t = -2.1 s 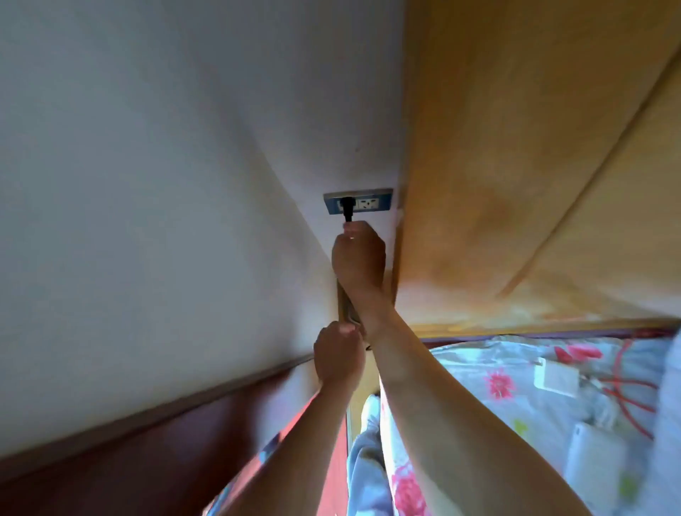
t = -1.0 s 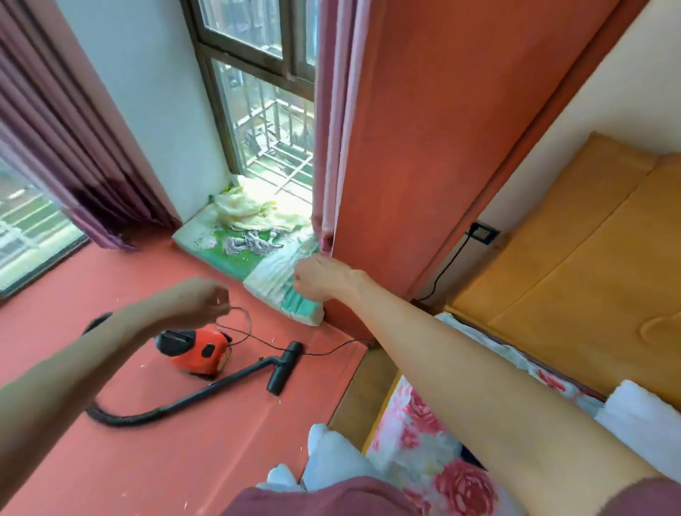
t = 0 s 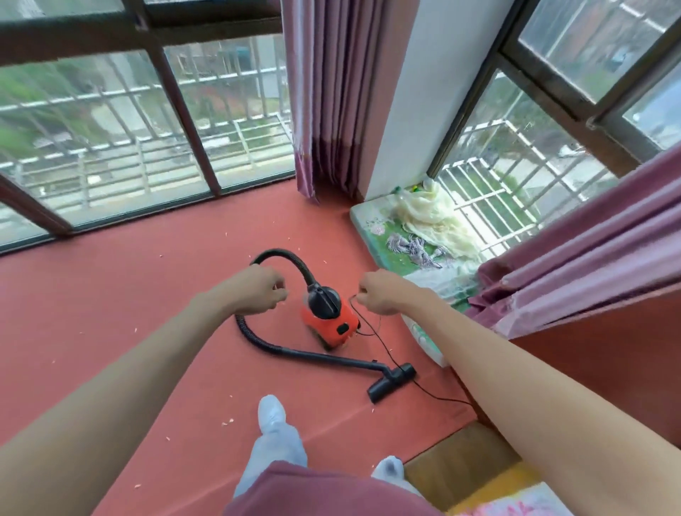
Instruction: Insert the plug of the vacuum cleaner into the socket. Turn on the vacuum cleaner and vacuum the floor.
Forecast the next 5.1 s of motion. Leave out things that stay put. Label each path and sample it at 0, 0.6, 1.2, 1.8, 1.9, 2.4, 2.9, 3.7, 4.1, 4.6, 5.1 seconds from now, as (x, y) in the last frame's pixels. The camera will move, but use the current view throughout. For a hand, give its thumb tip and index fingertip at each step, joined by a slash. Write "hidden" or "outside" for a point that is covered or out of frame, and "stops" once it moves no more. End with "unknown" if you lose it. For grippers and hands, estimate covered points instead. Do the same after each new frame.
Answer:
black vacuum hose with wand and floor nozzle: (287, 352) (287, 352) (287, 352) (287, 352) (287, 352) (287, 352) (287, 352) (275, 352) (288, 342) (289, 322) (305, 303)
left hand: (280, 291)/(277, 302) (264, 258)/(259, 267) (305, 282)/(304, 283) (336, 303)/(328, 308) (337, 304)/(331, 307) (340, 305)/(330, 310) (299, 332)/(301, 333) (267, 350)/(268, 344) (282, 336)/(280, 328) (256, 316)/(271, 310) (284, 277)/(290, 275)
right hand: (362, 293)/(373, 304) (345, 274)/(350, 278) (356, 308)/(354, 311) (331, 331)/(343, 321) (331, 330)/(341, 320) (333, 320)/(336, 321) (316, 347)/(314, 345) (301, 365)/(300, 363) (303, 333)/(296, 335) (309, 318)/(312, 320) (326, 307)/(331, 314)

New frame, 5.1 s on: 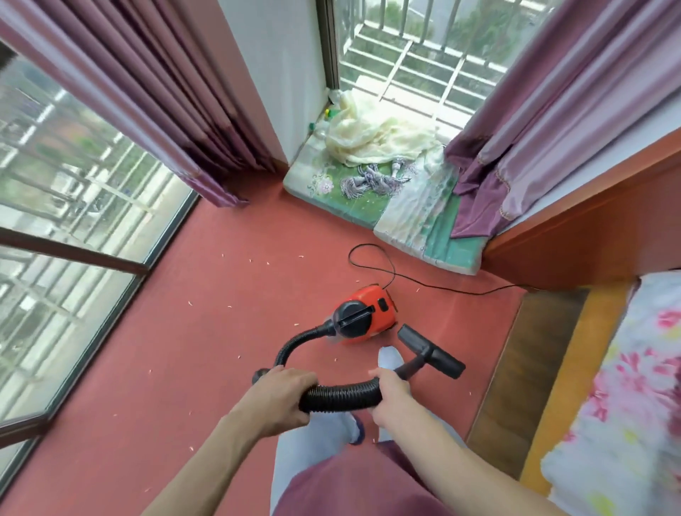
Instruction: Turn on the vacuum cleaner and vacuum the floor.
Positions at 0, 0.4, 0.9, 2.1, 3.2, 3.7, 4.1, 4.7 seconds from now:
red and black vacuum cleaner canister: (362, 316) (361, 315) (357, 321) (284, 352) (303, 338) stops
black vacuum hose with wand and floor nozzle: (343, 397) (328, 400) (275, 448) (54, 500) outside (254, 509) (279, 471) (247, 476)
left hand: (303, 404)/(308, 397) (275, 410)/(272, 395) (208, 451)/(218, 424) outside outside outside/(217, 493) (258, 488)/(247, 465) (231, 499)/(219, 483)
right hand: (364, 376)/(375, 377) (352, 385)/(360, 383) (302, 461)/(311, 462) outside outside outside (321, 475)/(316, 473) (284, 472)/(276, 469)

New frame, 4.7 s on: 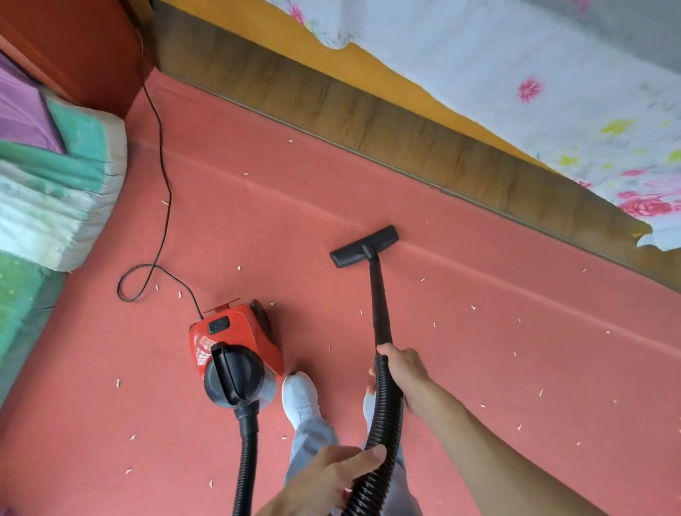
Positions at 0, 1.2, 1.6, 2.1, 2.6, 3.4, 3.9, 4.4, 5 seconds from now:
black vacuum hose with wand and floor nozzle: (387, 413) (310, 361) (346, 433) (363, 429) (349, 477) outside outside outside outside
left hand: (399, 454)/(388, 477) (311, 399)/(291, 423) (336, 481)/(318, 498) (349, 458)/(329, 474) outside outside outside outside outside
right hand: (378, 351)/(378, 363) (328, 298)/(318, 311) (357, 360)/(346, 374) (385, 366)/(373, 380) (359, 408)/(369, 419) outside outside outside outside

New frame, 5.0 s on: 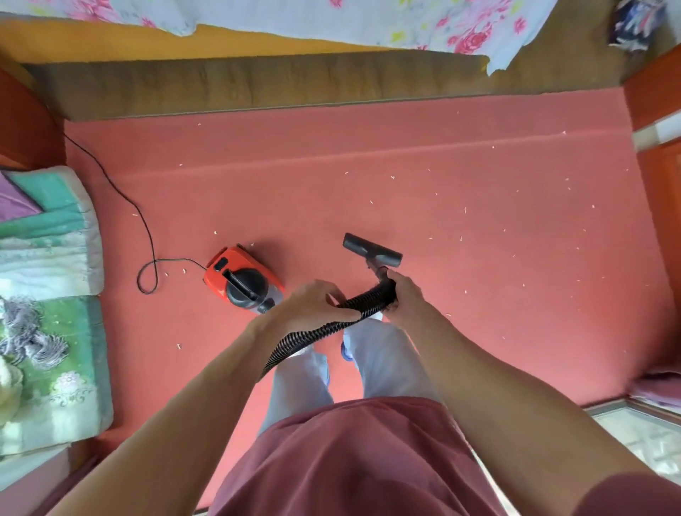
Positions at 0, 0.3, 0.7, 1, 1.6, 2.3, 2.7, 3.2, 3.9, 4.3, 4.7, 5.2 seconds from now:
black vacuum hose with wand and floor nozzle: (367, 303) (387, 281) (402, 233) (396, 225) (388, 204) (369, 216) (369, 197) (362, 212) (369, 217) (364, 193) (368, 219) (361, 229)
left hand: (355, 313)/(346, 306) (388, 290)/(376, 287) (402, 234)/(391, 234) (396, 230)/(386, 228) (389, 202)/(381, 212) (365, 211)/(361, 217) (368, 192)/(369, 194) (360, 205)/(355, 213) (365, 207)/(359, 216) (362, 188)/(355, 203) (362, 209)/(355, 220) (355, 223)/(345, 232)
right hand: (381, 275)/(382, 281) (396, 252)/(395, 256) (404, 212)/(402, 221) (394, 208)/(396, 218) (385, 184)/(389, 192) (367, 197)/(367, 202) (363, 176)/(362, 185) (357, 195)/(359, 206) (371, 206)/(369, 215) (367, 176)/(362, 181) (376, 208)/(374, 214) (367, 217)/(368, 222)

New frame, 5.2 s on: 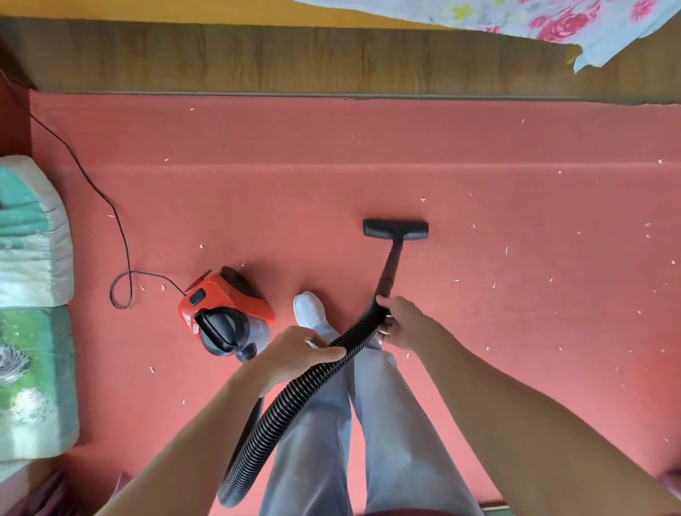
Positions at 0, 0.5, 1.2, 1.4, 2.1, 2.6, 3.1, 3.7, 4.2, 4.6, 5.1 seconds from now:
red and black vacuum cleaner canister: (225, 315) (225, 315) (225, 315) (225, 315) (225, 315) (225, 315) (225, 315) (225, 315) (225, 315) (225, 315) (232, 355)
black vacuum hose with wand and floor nozzle: (358, 335) (358, 338) (394, 304) (394, 291) (378, 263) (347, 221) (345, 194) (393, 242) (436, 403) (427, 515) outside
left hand: (345, 350)/(331, 354) (341, 360)/(327, 359) (387, 317)/(372, 319) (387, 307)/(373, 310) (366, 280)/(359, 286) (327, 232)/(320, 251) (334, 199)/(331, 214) (387, 238)/(366, 251) (447, 440)/(392, 406) outside outside
right hand: (372, 301)/(373, 308) (371, 307)/(369, 310) (415, 270)/(406, 273) (411, 257)/(408, 264) (391, 223)/(391, 235) (357, 181)/(351, 191) (348, 158)/(348, 169) (417, 227)/(409, 233) (464, 380)/(450, 384) (455, 490)/(439, 485) outside

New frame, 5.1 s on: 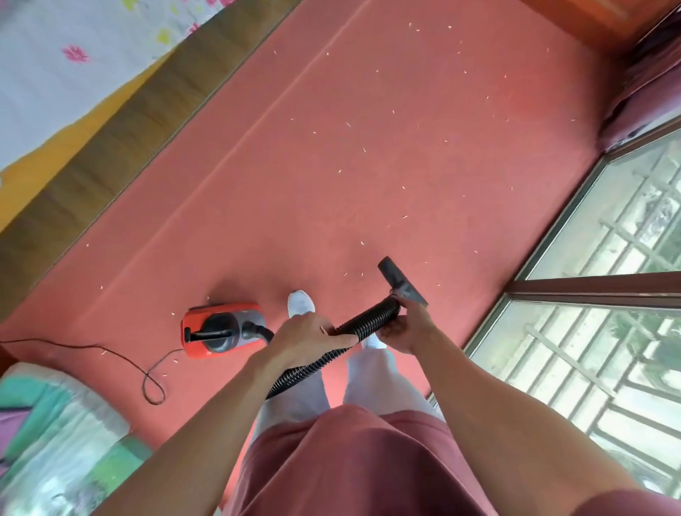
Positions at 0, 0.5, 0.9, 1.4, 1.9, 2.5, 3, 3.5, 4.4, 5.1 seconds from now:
black vacuum hose with wand and floor nozzle: (367, 322) (315, 376) (277, 403) (295, 385) (292, 378) (302, 381) (322, 416) (367, 388) (404, 331) (340, 262)
left hand: (357, 337)/(333, 347) (300, 402)/(268, 416) (256, 419)/(235, 433) (279, 402)/(260, 423) (279, 397)/(273, 410) (285, 398)/(280, 411) (305, 424)/(300, 425) (356, 391)/(352, 394) (402, 336)/(397, 343) (337, 240)/(333, 257)
right hand: (389, 298)/(385, 311) (338, 337)/(337, 344) (306, 369)/(302, 376) (314, 356)/(312, 361) (309, 348)/(308, 354) (317, 347)/(319, 353) (348, 393)/(342, 397) (388, 352)/(383, 360) (423, 306)/(414, 314) (370, 245)/(369, 255)

